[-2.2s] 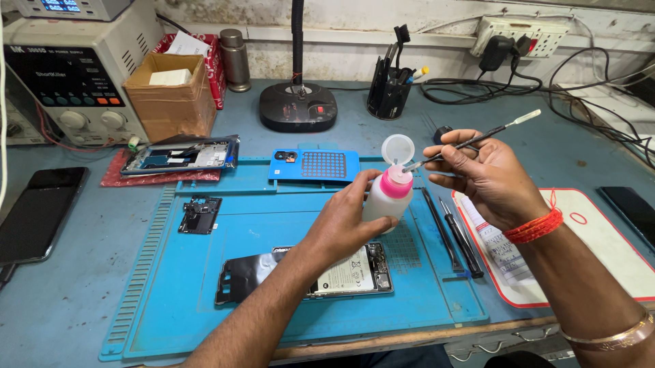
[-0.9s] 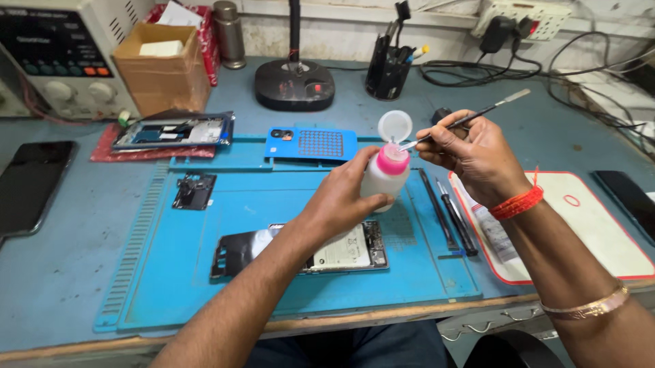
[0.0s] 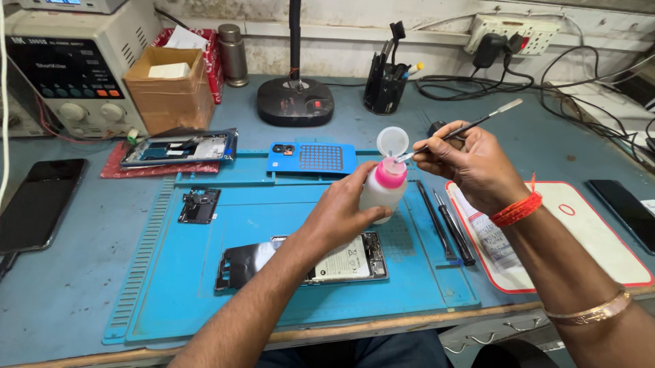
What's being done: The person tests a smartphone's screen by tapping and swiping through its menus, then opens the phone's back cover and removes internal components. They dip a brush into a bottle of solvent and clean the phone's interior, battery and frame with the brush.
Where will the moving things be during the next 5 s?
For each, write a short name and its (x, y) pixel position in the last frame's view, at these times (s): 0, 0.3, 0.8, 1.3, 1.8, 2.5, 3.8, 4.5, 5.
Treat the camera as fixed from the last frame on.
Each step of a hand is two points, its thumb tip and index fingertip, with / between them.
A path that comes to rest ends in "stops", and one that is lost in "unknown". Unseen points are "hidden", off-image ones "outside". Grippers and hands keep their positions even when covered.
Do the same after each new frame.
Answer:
thin double-ended metal spudger: (460, 130) (455, 142) (454, 141) (454, 144) (445, 189) (420, 236) (421, 247) (425, 235) (467, 192)
opened smartphone with white battery: (323, 260) (323, 260) (323, 260) (324, 260) (343, 271) stops
left hand: (391, 213)/(379, 162) (390, 214)/(379, 164) (354, 263)/(350, 187) (304, 297)/(323, 223) (326, 309)/(340, 234) (326, 314)/(340, 235) (324, 313)/(336, 236) (310, 314)/(326, 238) (310, 314)/(325, 241)
right hand: (436, 138)/(437, 138) (433, 146)/(433, 147) (435, 143)/(434, 145) (440, 145)/(439, 149) (443, 188)/(439, 193) (404, 250)/(405, 254) (395, 276)/(386, 265) (402, 259)/(401, 254) (458, 218)/(450, 184)

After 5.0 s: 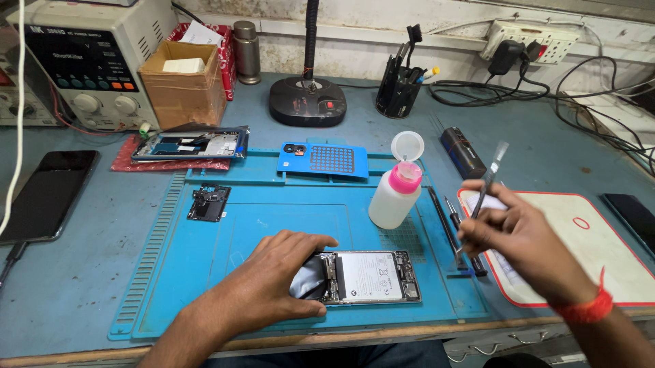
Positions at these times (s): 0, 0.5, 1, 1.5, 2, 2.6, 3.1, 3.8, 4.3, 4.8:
thin double-ended metal spudger: (481, 199) (454, 232) (494, 189) (499, 171) (478, 142) (461, 170) (413, 243) (397, 239) (418, 249) (441, 251)
left hand: (317, 318)/(334, 244) (317, 317)/(333, 246) (319, 317)/(335, 246) (320, 316)/(335, 247) (320, 317)/(334, 250) (321, 318)/(333, 253) (322, 317)/(335, 250) (324, 316)/(334, 251) (319, 318)/(331, 259) (318, 318)/(325, 244)
right hand: (471, 226)/(463, 191) (441, 244)/(440, 211) (501, 201)/(491, 190) (473, 182)/(466, 188) (465, 145)/(463, 145) (463, 164)/(457, 170) (406, 245)/(404, 251) (383, 257)/(380, 257) (396, 277)/(393, 271) (416, 277)/(410, 272)

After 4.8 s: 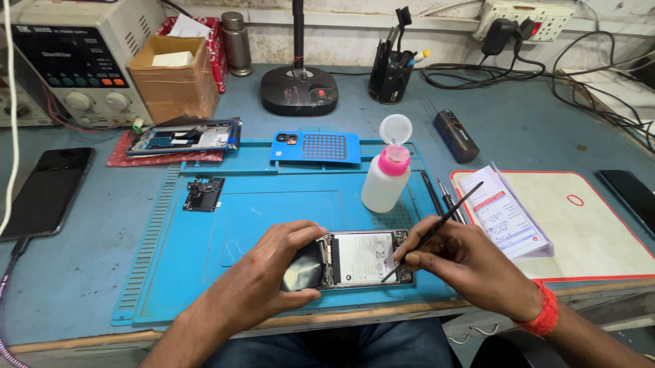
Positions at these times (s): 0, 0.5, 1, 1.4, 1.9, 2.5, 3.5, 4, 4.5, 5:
thin double-ended metal spudger: (433, 231) (478, 121) (448, 129) (448, 155) (411, 213) (403, 220) (437, 236) (486, 177) (467, 127) (447, 143)
right hand: (409, 258)/(403, 253) (458, 124)/(460, 123) (441, 128)/(439, 131) (449, 150)/(442, 154) (404, 217)/(401, 219) (388, 237)/(386, 235) (406, 267)/(400, 257) (449, 200)/(450, 193) (449, 130)/(450, 127) (437, 141)/(433, 145)

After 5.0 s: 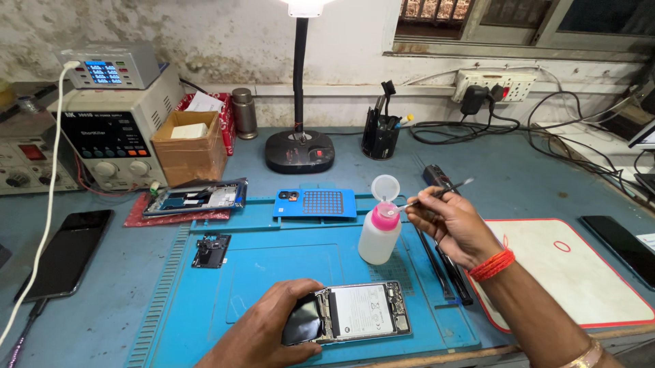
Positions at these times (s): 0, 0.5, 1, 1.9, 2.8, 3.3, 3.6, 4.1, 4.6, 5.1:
thin double-ended metal spudger: (436, 195) (405, 239) (390, 252) (401, 256) (463, 183) (441, 197) (434, 236) (422, 257) (420, 253) (388, 261)
opened smartphone with white battery: (347, 313) (348, 317) (349, 321) (350, 320) (351, 318) (351, 319) (353, 326) stops
left hand: (316, 353)/(318, 284) (318, 356)/(316, 286) (317, 361)/(317, 290) (318, 362)/(317, 295) (320, 364)/(317, 306) (319, 363)/(318, 298) (321, 367)/(315, 297) outside/(318, 298) stops
right hand: (427, 194)/(424, 197) (400, 239)/(398, 240) (376, 262)/(376, 260) (383, 278)/(379, 273) (443, 186)/(444, 183) (434, 193)/(433, 195) (432, 234)/(427, 240) (413, 260)/(411, 262) (409, 264)/(409, 260) (369, 285)/(371, 277)

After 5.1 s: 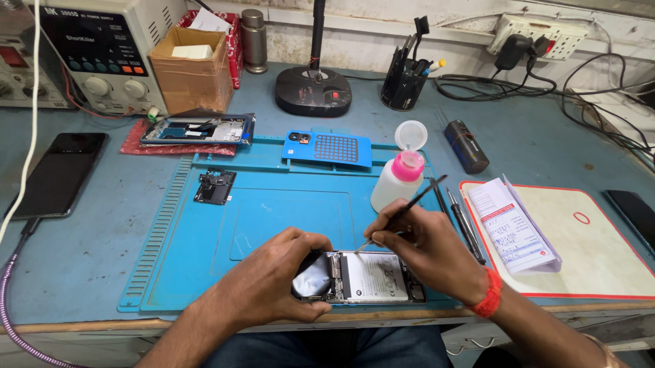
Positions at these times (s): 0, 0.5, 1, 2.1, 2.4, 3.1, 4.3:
thin double-ended metal spudger: (401, 214) (392, 216) (394, 217) (405, 217) (524, 127) (459, 151) (437, 239)
right hand: (378, 237)/(381, 229) (371, 239)/(375, 231) (371, 239)/(375, 230) (382, 240)/(383, 230) (478, 143)/(486, 137) (458, 145)/(457, 146) (427, 250)/(427, 250)

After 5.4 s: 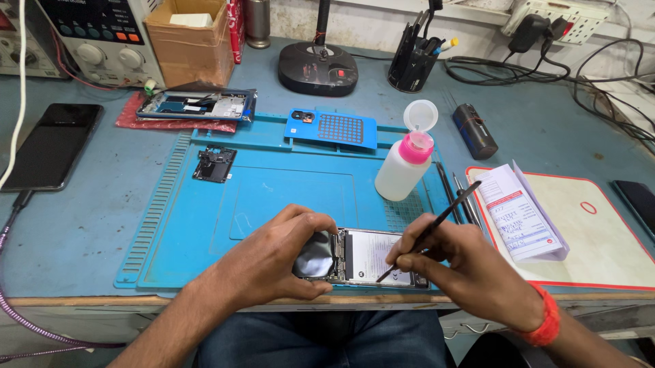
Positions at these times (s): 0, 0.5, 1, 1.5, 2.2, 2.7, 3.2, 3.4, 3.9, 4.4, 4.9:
thin double-ended metal spudger: (429, 231) (392, 245) (516, 112) (486, 119) (444, 193) (408, 225) (409, 223) (409, 223) (451, 249) (484, 246) (546, 117)
right hand: (405, 261)/(402, 250) (372, 273)/(367, 262) (488, 115)/(496, 109) (474, 119)/(477, 117) (444, 191)/(439, 192) (398, 234)/(399, 232) (392, 237)/(393, 237) (386, 246)/(386, 242) (417, 272)/(418, 265) (448, 268)/(447, 260) (512, 118)/(520, 114)

